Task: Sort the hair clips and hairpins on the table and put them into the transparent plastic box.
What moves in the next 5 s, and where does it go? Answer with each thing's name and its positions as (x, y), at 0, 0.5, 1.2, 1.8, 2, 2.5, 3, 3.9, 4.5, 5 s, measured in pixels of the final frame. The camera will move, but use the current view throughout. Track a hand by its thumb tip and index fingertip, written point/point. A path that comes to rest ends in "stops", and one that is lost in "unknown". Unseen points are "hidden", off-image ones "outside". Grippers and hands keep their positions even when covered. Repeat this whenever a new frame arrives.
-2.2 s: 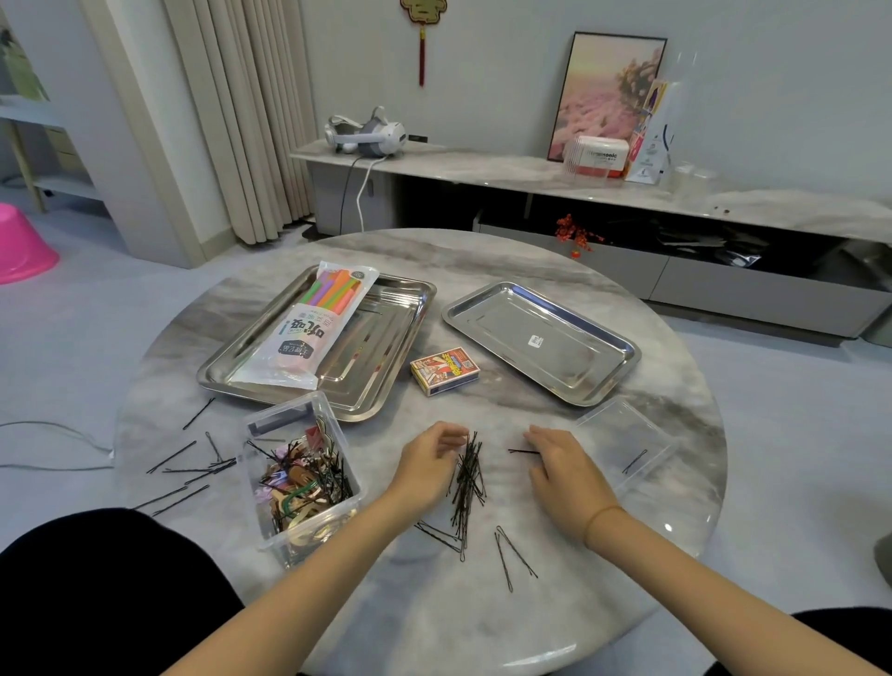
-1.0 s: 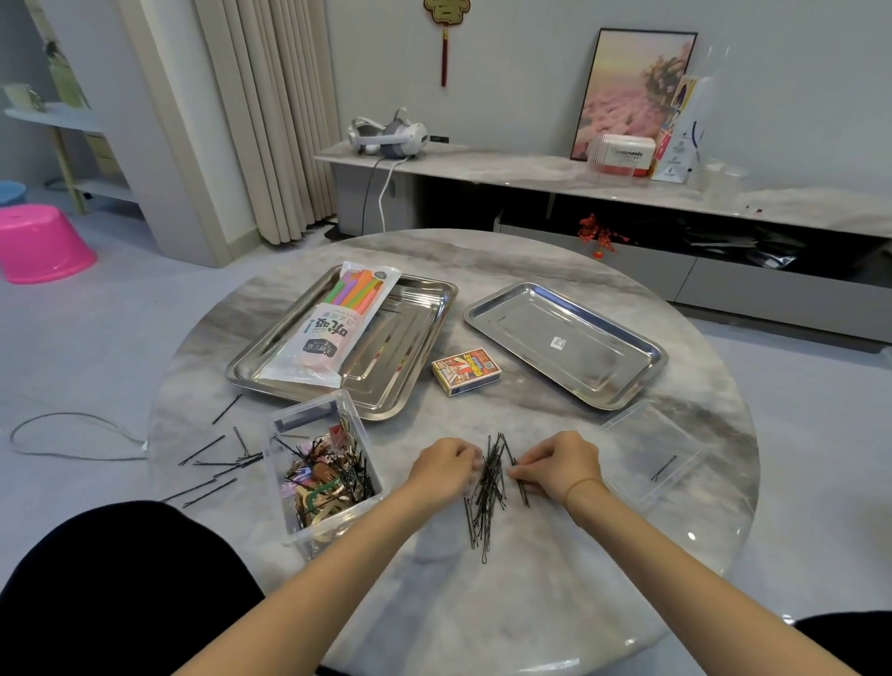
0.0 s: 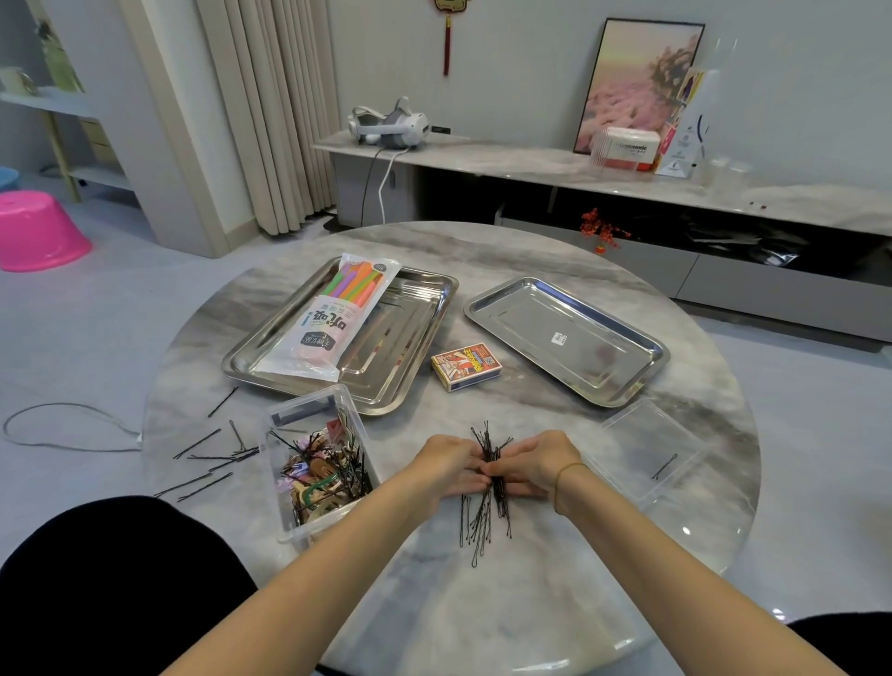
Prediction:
transparent plastic box: (322, 467) (322, 467) (322, 467) (322, 467) (322, 467) (322, 467) (317, 479) (359, 479) (369, 470) (379, 466)
thick bunch of black hairpins: (491, 464) (466, 464) (445, 462) (336, 338) (331, 373) hidden hidden hidden hidden hidden
few black hairpins: hidden (483, 422) (489, 423) (467, 442) (460, 446) (426, 415) hidden hidden hidden hidden
small bunch of black hairpins: (479, 525) (479, 525) (479, 525) (479, 525) (479, 525) (479, 525) (479, 525) (482, 515) (505, 520) (518, 487)
left hand: (478, 450)/(484, 455) (451, 443)/(487, 452) (436, 448)/(444, 440) (332, 343)/(351, 369) (328, 361)/(342, 390) (314, 348)/(342, 365) (310, 375)/(332, 375) (317, 410)/(316, 384) (307, 416)/(306, 406) (314, 416)/(321, 408)
right hand: (480, 475)/(497, 463) (453, 457)/(471, 449) (474, 445)/(496, 404) (468, 448)/(469, 437) (467, 439)/(468, 438) (434, 415)/(436, 417) (385, 386)/(369, 394) (460, 517)/(484, 482) (495, 506)/(502, 488) (506, 492)/(515, 478)

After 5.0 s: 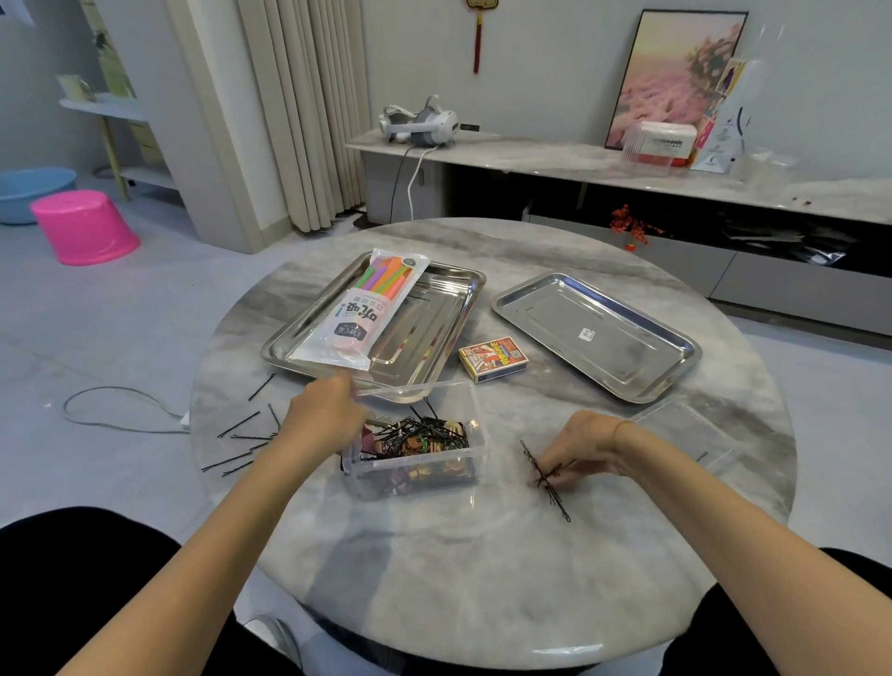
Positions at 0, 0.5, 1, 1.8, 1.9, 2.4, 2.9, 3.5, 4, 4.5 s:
transparent plastic box: (414, 442) (418, 441) (417, 442) (432, 442) (433, 442) (457, 443) (499, 443) (541, 446) (527, 450) (527, 450)
small bunch of black hairpins: (544, 477) (465, 397) hidden hidden hidden hidden hidden hidden hidden hidden
single black hairpin: hidden (551, 517) (551, 517) (532, 425) (530, 415) hidden hidden hidden hidden hidden
single black hairpin: (701, 456) (701, 456) (701, 456) (701, 456) (701, 456) (701, 456) (689, 470) (628, 420) hidden hidden
left hand: (348, 401)/(354, 394) (365, 371)/(370, 393) (370, 365)/(375, 381) (373, 370)/(379, 394) (373, 371)/(381, 391) (395, 375)/(405, 379) (442, 382)/(440, 385) (461, 396)/(472, 399) (400, 417)/(416, 424) (307, 403)/(282, 379)
right hand: (531, 481)/(541, 469) (464, 398)/(465, 388) (459, 398)/(441, 383) (544, 459)/(544, 459) (534, 411)/(536, 409) (541, 385)/(530, 368) (682, 457)/(693, 448) (643, 431)/(650, 405) (550, 430)/(554, 424) (467, 425)/(465, 409)

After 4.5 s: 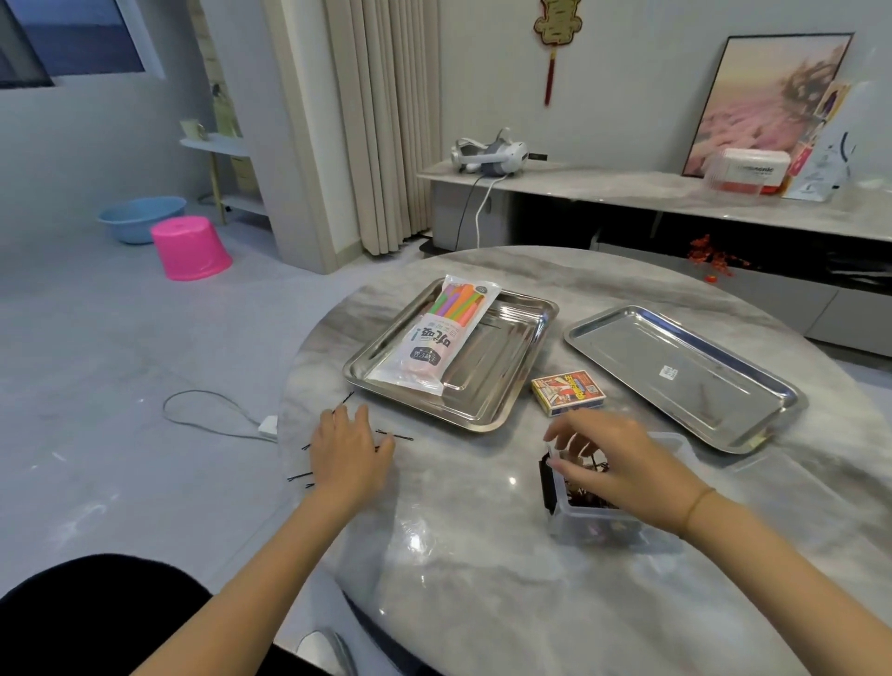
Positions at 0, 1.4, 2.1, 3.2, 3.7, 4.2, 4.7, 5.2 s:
loose bunch of black hairpins: (334, 449) (416, 458) (424, 457) (478, 490) (488, 500) (453, 494) stops
single black hairpin: hidden hidden hidden hidden hidden (480, 473) (604, 431) hidden
left hand: (385, 424)/(362, 399) (404, 425)/(410, 412) (451, 468)/(417, 427) (482, 486)/(484, 472) (485, 480)/(478, 470) (466, 468)/(461, 472) (595, 429)/(577, 423) (640, 447)/(645, 448)
right hand: (549, 462)/(547, 445) (564, 442)/(551, 433) (564, 427)/(553, 430) (568, 428)/(556, 433) (570, 426)/(559, 433) (576, 416)/(567, 427) (625, 387)/(612, 404) (695, 405)/(667, 420)

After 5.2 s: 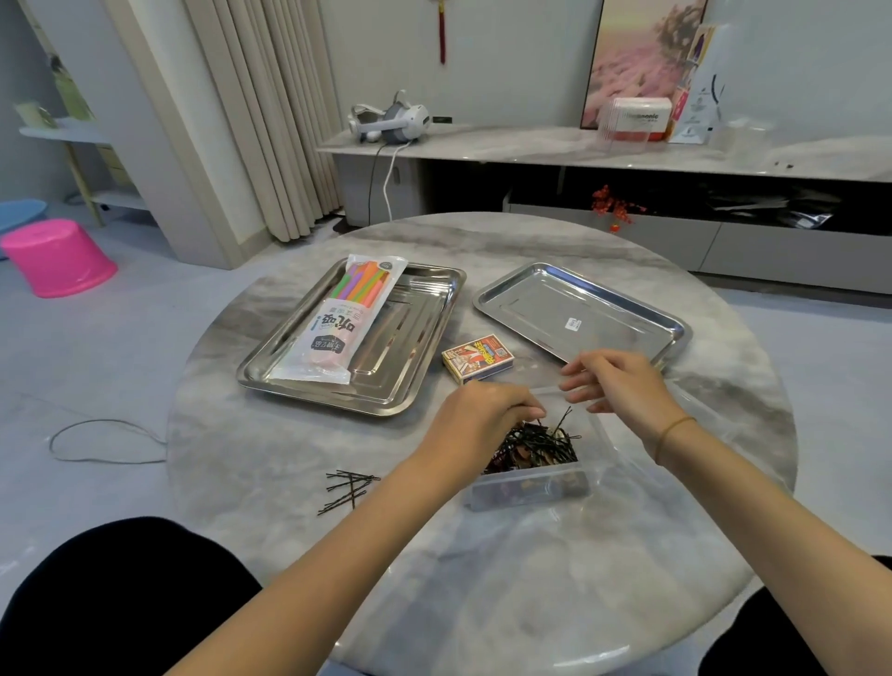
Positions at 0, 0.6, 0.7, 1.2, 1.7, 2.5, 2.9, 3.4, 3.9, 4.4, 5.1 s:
loose bunch of black hairpins: (348, 489) (348, 489) (348, 489) (348, 492) (355, 503) (364, 507) (364, 507) (364, 507) (357, 505) (404, 488) (417, 494)
single black hairpin: hidden hidden hidden hidden (382, 500) (474, 404) hidden hidden hidden hidden hidden
left hand: (537, 405)/(543, 405) (439, 418)/(433, 413) (420, 422)/(409, 410) (347, 516)/(372, 457) (382, 492)/(374, 473) (464, 401)/(455, 412) (503, 382)/(509, 393) (398, 496)/(393, 459) (353, 514)/(357, 495) (397, 492)/(403, 487) (405, 488)/(414, 479)
right hand: (584, 355)/(560, 374) (567, 355)/(548, 374) (565, 351)/(545, 375) (563, 349)/(543, 376) (562, 349)/(541, 376) (559, 353)/(540, 377) (572, 355)/(548, 378) (563, 358)/(540, 381) (558, 359)/(535, 381) stops

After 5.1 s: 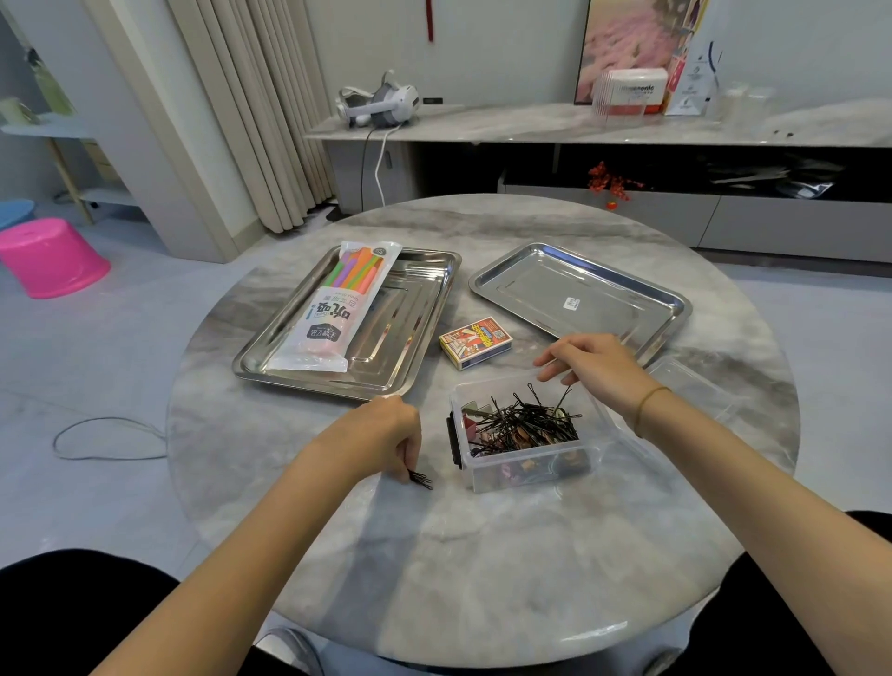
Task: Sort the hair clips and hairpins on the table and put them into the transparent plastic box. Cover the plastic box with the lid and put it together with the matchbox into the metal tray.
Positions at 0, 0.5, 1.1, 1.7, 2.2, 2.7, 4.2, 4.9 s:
transparent plastic lid: (687, 399) (687, 399) (687, 399) (687, 399) (687, 399) (689, 394) (578, 337) (526, 386)
loose bunch of black hairpins: (418, 478) (421, 456) (456, 364) hidden hidden hidden hidden hidden
left hand: (406, 472)/(415, 464) (403, 447)/(396, 446) (420, 356)/(435, 341) (548, 380)/(548, 355) (566, 451)/(536, 358) (563, 454)/(538, 362) (504, 358)/(502, 343) (446, 363)/(456, 395)
right hand: (553, 343)/(533, 361) (554, 343)/(533, 361) (569, 341)/(546, 358) (571, 344)/(551, 356) (612, 440)/(618, 414) (593, 429)/(582, 398) (614, 327)/(597, 330) (576, 402)/(580, 380)

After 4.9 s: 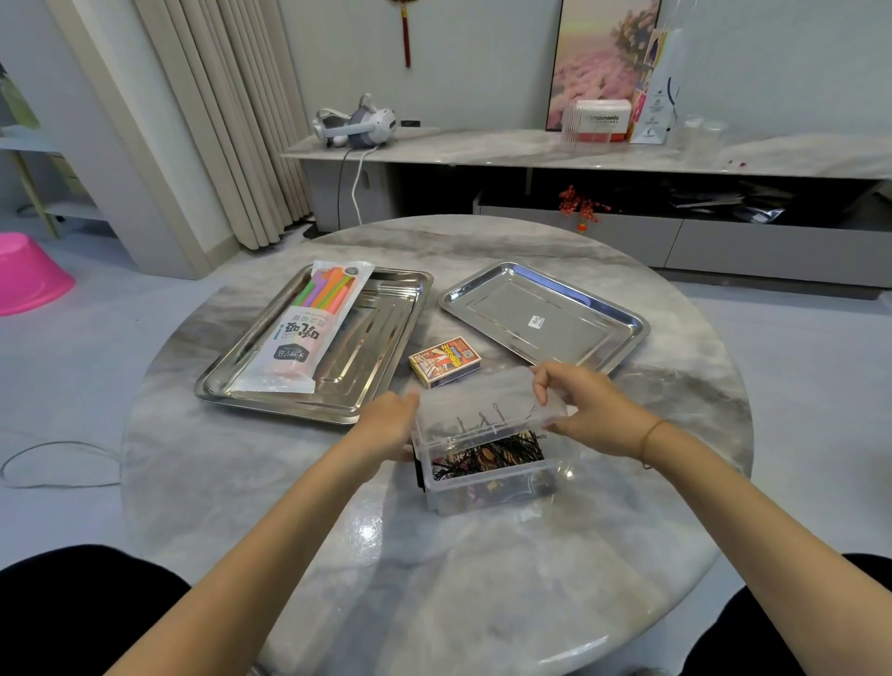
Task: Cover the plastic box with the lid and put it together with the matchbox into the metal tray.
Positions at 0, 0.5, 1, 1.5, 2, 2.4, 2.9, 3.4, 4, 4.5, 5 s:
transparent plastic lid: (491, 407) (496, 426) (495, 429) (493, 421) (494, 421) (496, 427) (501, 431) (497, 434) (507, 412) (504, 414) (502, 418)
left hand: (413, 384)/(424, 416) (427, 383)/(416, 414) (434, 397)/(424, 403) (452, 411)/(424, 415) (442, 418)/(430, 427) (443, 437)/(435, 434) (453, 439)/(449, 424) (458, 437)/(435, 452) (456, 425)/(450, 440) (455, 423)/(436, 438) (458, 425)/(441, 430)
right hand: (540, 423)/(541, 401) (526, 402)/(539, 380) (539, 414)/(529, 398) (538, 369)/(521, 361) (538, 368)/(519, 359) (533, 371)/(515, 363) (528, 366)/(520, 369) (507, 386)/(516, 354) (437, 494)/(429, 400) (445, 466)/(461, 404) (468, 421)/(490, 368)

